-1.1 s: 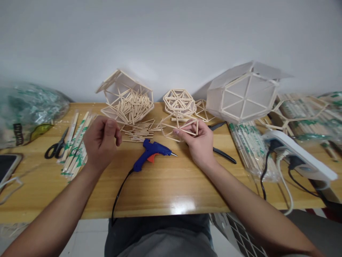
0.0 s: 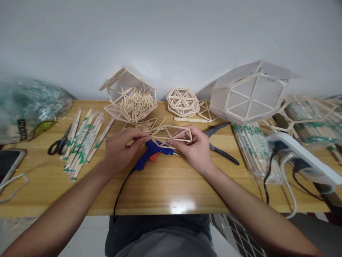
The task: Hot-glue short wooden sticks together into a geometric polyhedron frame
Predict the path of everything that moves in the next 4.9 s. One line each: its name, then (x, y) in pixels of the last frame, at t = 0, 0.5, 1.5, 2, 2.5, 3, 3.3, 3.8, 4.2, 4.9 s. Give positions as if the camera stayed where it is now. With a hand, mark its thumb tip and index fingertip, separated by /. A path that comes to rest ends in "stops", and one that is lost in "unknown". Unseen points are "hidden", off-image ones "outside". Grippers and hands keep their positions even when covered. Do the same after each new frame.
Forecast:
hexagonal wooden stick frame with spokes: (171, 137) (177, 131) (177, 131) (175, 133) (172, 136) (170, 140) (171, 137) (165, 133) (160, 128) (158, 125)
left hand: (147, 139)/(148, 138) (126, 125)/(128, 136) (133, 129)/(128, 144) (138, 133)/(139, 145) (150, 140)/(150, 131) (152, 142)/(151, 143) (151, 141)/(152, 135) (147, 137)/(146, 137) (141, 133)/(141, 134) (138, 130)/(139, 131)
right hand: (165, 142)/(175, 138) (171, 135)/(181, 132) (171, 134)/(182, 131) (169, 138)/(179, 132) (166, 143)/(176, 136) (164, 145)/(173, 140) (165, 143)/(175, 137) (168, 143)/(173, 130) (177, 128)/(173, 129) (183, 123)/(175, 126)

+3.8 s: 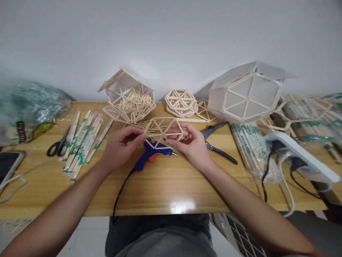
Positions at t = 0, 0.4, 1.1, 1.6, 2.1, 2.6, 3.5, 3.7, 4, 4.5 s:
hexagonal wooden stick frame with spokes: (163, 133) (159, 128) (156, 126) (158, 128) (158, 128) (155, 123) (157, 131) (155, 138) (152, 136) (149, 130)
left hand: (145, 137)/(145, 138) (139, 134)/(140, 134) (137, 130)/(138, 132) (137, 132)/(138, 133) (139, 133)/(138, 136) (137, 130)/(136, 134) (143, 135)/(143, 139) (141, 132)/(141, 136) (137, 128)/(137, 135) (134, 126)/(132, 136)
right hand: (166, 143)/(172, 130) (175, 128)/(172, 129) (181, 123)/(173, 126) (178, 127)/(175, 129) (180, 124)/(176, 128) (166, 137)/(167, 140) (172, 131)/(170, 136) (169, 134)/(167, 138) (171, 132)/(166, 136) (167, 137)/(167, 139)

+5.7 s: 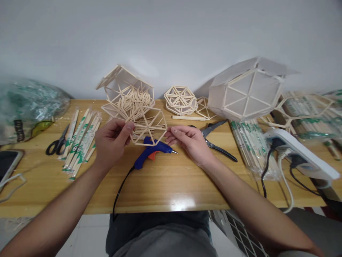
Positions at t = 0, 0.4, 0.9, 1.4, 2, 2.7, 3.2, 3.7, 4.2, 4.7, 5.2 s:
hexagonal wooden stick frame with spokes: (149, 126) (149, 129) (151, 129) (153, 130) (153, 128) (153, 129) (157, 127) (157, 128) (159, 127) (162, 124) (162, 128)
left hand: (132, 124)/(130, 133) (137, 136)/(133, 140) (141, 142)/(140, 140) (138, 139)/(139, 140) (137, 131)/(136, 137) (138, 130)/(136, 137) (142, 131)/(142, 135) (139, 128)/(139, 133) (138, 130)/(141, 132) (145, 136)/(145, 137) (146, 137)/(144, 141)
right hand: (170, 130)/(165, 132) (167, 137)/(163, 127) (166, 141)/(164, 124) (170, 131)/(169, 129) (169, 132)/(171, 131) (169, 132)/(167, 131) (171, 129)/(170, 131) (170, 131)/(171, 133) (172, 128)/(172, 131) (171, 132)/(172, 133) (175, 127)/(171, 130)

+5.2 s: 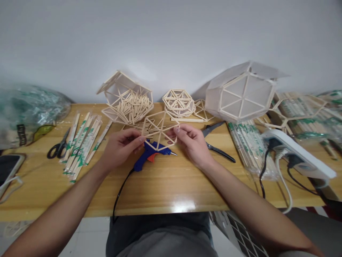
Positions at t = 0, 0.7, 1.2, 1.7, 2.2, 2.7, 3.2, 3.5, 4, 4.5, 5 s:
hexagonal wooden stick frame with spokes: (160, 131) (158, 131) (158, 130) (158, 130) (158, 130) (159, 130) (158, 130) (154, 126) (150, 121) (156, 128) (160, 132)
left hand: (145, 139)/(143, 144) (142, 136)/(141, 141) (142, 138)/(141, 140) (141, 136)/(141, 139) (142, 137)/(141, 141) (143, 138)/(141, 142) (141, 137)/(140, 142) (136, 132)/(136, 137) (133, 129)/(133, 134) (139, 133)/(137, 139) (142, 137)/(141, 141)
right hand: (173, 129)/(169, 132) (173, 128)/(168, 133) (176, 126)/(174, 128) (179, 124)/(173, 130) (179, 124)/(174, 129) (179, 123)/(175, 130) (179, 124)/(175, 131) (177, 126)/(173, 129) (173, 132)/(173, 129) (179, 126)/(173, 123) (170, 133)/(165, 130)

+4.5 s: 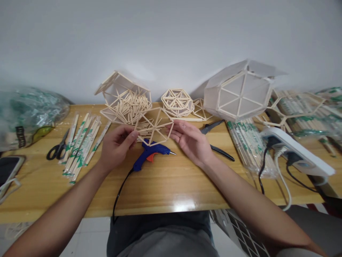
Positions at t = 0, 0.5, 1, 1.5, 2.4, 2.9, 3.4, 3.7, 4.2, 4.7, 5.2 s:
hexagonal wooden stick frame with spokes: (154, 128) (159, 131) (162, 127) (163, 129) (209, 126) (209, 127) (169, 142) (162, 137) (166, 138) (170, 127) (163, 137)
left hand: (138, 134)/(136, 139) (141, 137)/(140, 141) (149, 148)/(149, 146) (148, 146)/(146, 148) (179, 170)/(189, 155) (183, 176)/(186, 174) (154, 140)/(156, 141) (149, 126)/(149, 136) (151, 128)/(154, 136) (154, 132)/(153, 138) (149, 127)/(150, 137)
right hand: (177, 125)/(171, 122) (169, 132)/(163, 130) (171, 131)/(167, 127) (167, 135)/(166, 132) (181, 120)/(184, 115) (180, 120)/(177, 119) (170, 133)/(167, 128) (167, 139)/(165, 130) (164, 139)/(168, 130) (177, 124)/(174, 123) (175, 125)/(169, 131)

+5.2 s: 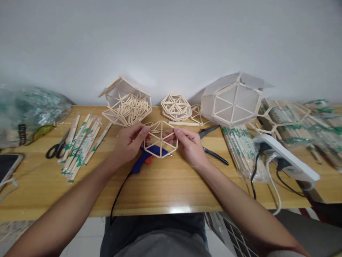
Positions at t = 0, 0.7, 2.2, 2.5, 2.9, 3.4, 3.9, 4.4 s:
hexagonal wooden stick frame with spokes: (161, 139) (162, 153) (163, 138) (163, 147) (159, 135) (155, 129) (158, 131) (155, 126)
left hand: (148, 129)/(149, 139) (156, 138)/(151, 149) (148, 130)/(148, 139) (153, 133)/(151, 141) (144, 124)/(143, 134) (136, 118)/(137, 129) (142, 120)/(142, 134) (133, 118)/(136, 128)
right hand: (173, 129)/(167, 134) (169, 134)/(167, 136) (170, 132)/(169, 134) (168, 134)/(167, 138) (166, 134)/(164, 138) (163, 148)/(160, 141) (166, 150)/(163, 147) (165, 142)/(167, 145)

